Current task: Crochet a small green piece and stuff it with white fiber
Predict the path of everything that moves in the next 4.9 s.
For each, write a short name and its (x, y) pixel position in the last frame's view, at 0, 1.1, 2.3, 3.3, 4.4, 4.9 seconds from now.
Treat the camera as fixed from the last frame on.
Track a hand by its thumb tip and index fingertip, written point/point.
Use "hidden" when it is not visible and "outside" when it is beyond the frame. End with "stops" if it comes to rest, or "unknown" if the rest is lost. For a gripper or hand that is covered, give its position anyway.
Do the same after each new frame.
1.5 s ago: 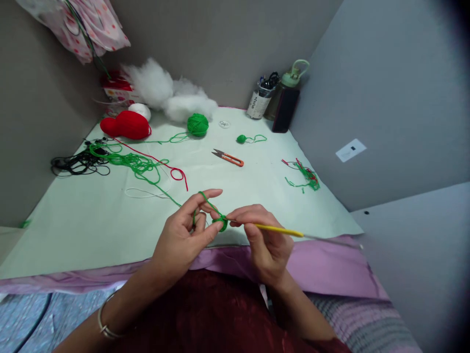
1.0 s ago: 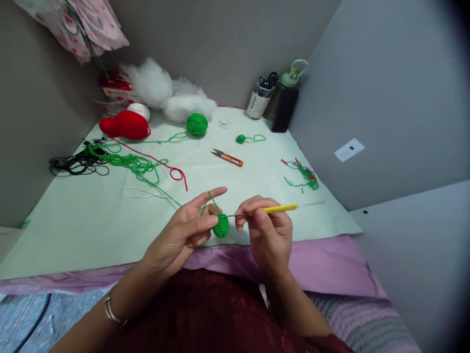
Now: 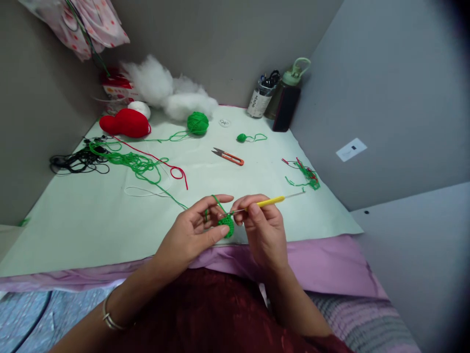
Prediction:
yellow-handled crochet hook: (269, 202) (282, 202) (282, 214) (240, 257) (277, 207) (264, 268)
small green crochet piece: (227, 227) (221, 221) (219, 219) (219, 220) (221, 227) (216, 220)
left hand: (232, 226)/(231, 200) (227, 219)/(230, 200) (223, 214)/(220, 187) (229, 211)/(226, 187) (228, 224)/(229, 198) (220, 218)/(228, 204)
right hand: (249, 203)/(241, 207) (257, 205)/(245, 209) (252, 212)/(242, 214) (223, 227)/(214, 216) (253, 212)/(242, 216) (234, 234)/(221, 231)

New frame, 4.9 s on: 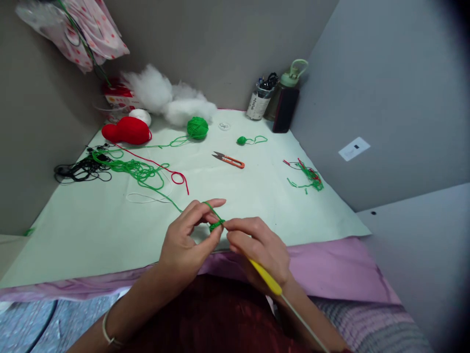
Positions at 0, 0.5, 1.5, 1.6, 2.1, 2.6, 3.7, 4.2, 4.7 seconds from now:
yellow-handled crochet hook: (266, 277) (270, 258) (277, 223) (282, 226) (273, 223) (264, 254) (271, 218) (267, 218) (271, 208)
small green crochet piece: (217, 227) (217, 218) (217, 226) (217, 228) (226, 231) (222, 237) (231, 235) (233, 239) (223, 234)
left hand: (221, 224)/(228, 210) (220, 218)/(220, 209) (224, 220)/(225, 197) (223, 221)/(224, 197) (229, 226)/(232, 206) (232, 227)/(234, 201) (232, 238)/(233, 203) (234, 240)/(229, 193) (228, 233)/(228, 198)

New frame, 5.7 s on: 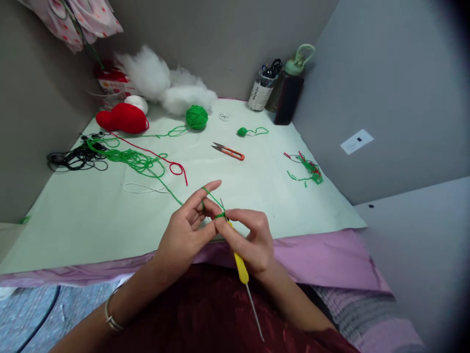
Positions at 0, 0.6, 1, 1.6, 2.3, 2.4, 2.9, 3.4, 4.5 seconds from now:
yellow-handled crochet hook: (240, 265) (264, 226) (273, 205) (266, 200) (280, 208) (283, 218) (257, 275) (273, 250) (278, 203)
small green crochet piece: (220, 218) (220, 218) (220, 219) (226, 227) (221, 226) (219, 225) (221, 216) (223, 221) (221, 224)
left hand: (228, 218)/(222, 184) (229, 212)/(227, 189) (227, 211)/(229, 194) (233, 232)/(236, 200) (230, 229)/(234, 202) (228, 227)/(233, 201) (225, 212)/(226, 190) (227, 209)/(235, 193) (225, 219)/(238, 198)
right hand: (227, 228)/(214, 226) (232, 217)/(222, 213) (248, 205)/(239, 207) (247, 204)/(241, 208) (251, 215)/(240, 218) (249, 220)/(238, 221) (230, 231)/(216, 230) (239, 225)/(231, 218) (257, 205)/(249, 209)

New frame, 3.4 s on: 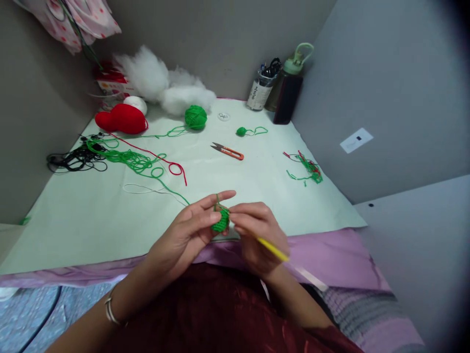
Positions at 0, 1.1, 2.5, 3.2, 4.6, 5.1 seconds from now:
yellow-handled crochet hook: (272, 249) (276, 202) (276, 178) (217, 174) stops
small green crochet piece: (221, 221) (219, 224) (235, 239) (210, 134) (202, 142) (202, 142)
large white fiber clump: (147, 74) (147, 74) (147, 74) (147, 74) (154, 71) (154, 25)
left hand: (225, 209)/(233, 192) (223, 218)/(236, 197) (251, 224)/(242, 209) (205, 109)/(204, 113) (154, 83)/(150, 57) (169, 71)/(177, 64)
right hand: (237, 224)/(229, 218) (254, 204)/(247, 208) (252, 163)/(240, 162) (223, 136)/(217, 126) (188, 86)/(182, 83) (158, 25)/(161, 34)

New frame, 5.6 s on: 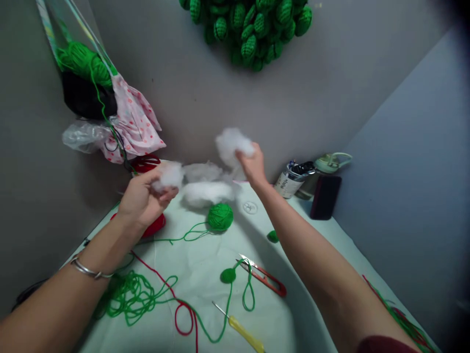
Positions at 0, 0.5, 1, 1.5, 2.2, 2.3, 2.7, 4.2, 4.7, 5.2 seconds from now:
small green crochet piece: (228, 276) (228, 276) (228, 276) (228, 276) (240, 278) (241, 276) (241, 275) (257, 290) (262, 304) (252, 268)
large white fiber clump: (234, 147) (214, 164) (208, 159) (217, 168) stops
small white fiber tuft: (169, 176) (186, 173) (170, 167) (163, 208) (200, 284) (198, 298) (209, 297) (194, 275) (243, 273) (237, 297)
left hand: (176, 176)/(165, 175) (205, 173)/(191, 154) (185, 164)/(184, 168) (185, 180)/(178, 194) (218, 260)/(229, 253) (227, 262)/(232, 261) (240, 271)/(231, 274) (212, 235)/(216, 242) (244, 276)/(261, 282) (245, 281)/(232, 272)
right hand: (235, 151)/(238, 146) (224, 166)/(221, 156) (219, 157)/(212, 154) (234, 185)/(222, 165) (248, 266)/(246, 271) (249, 269)/(248, 274) (241, 283)/(238, 291) (254, 318)/(261, 329) (269, 312)/(267, 330) (252, 271)/(264, 296)

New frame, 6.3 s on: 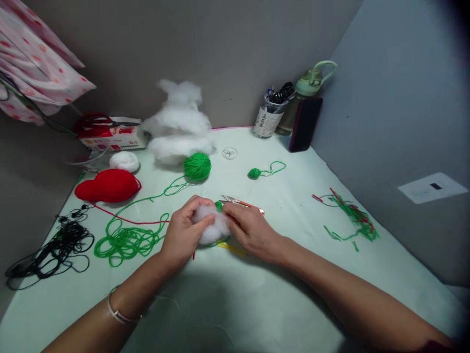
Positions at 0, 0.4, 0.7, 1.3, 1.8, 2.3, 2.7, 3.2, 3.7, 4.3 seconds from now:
small green crochet piece: (220, 207) (213, 209) (214, 210) (226, 209) (217, 215) (216, 212) (216, 210) (242, 212) hidden hidden
small white fiber tuft: (211, 226) (207, 226) (205, 228) (216, 231) (206, 234) (221, 220) (217, 232) (218, 219) (213, 213) (204, 213)
left hand: (216, 216)/(213, 210) (210, 217)/(205, 211) (218, 216)/(207, 206) (226, 212)/(220, 210) (222, 215)/(209, 210) (226, 218)/(225, 209) (224, 219)/(209, 215) (219, 212)/(219, 209) (227, 224)/(226, 215) (213, 221)/(214, 214)
right hand: (226, 219)/(228, 227) (223, 224)/(219, 228) (220, 226)/(221, 228) (228, 216)/(236, 221) (220, 229)/(228, 231) (227, 212)/(240, 217) (224, 228)/(229, 230) (229, 214)/(235, 219) (227, 217)/(232, 220) (220, 229)/(227, 235)

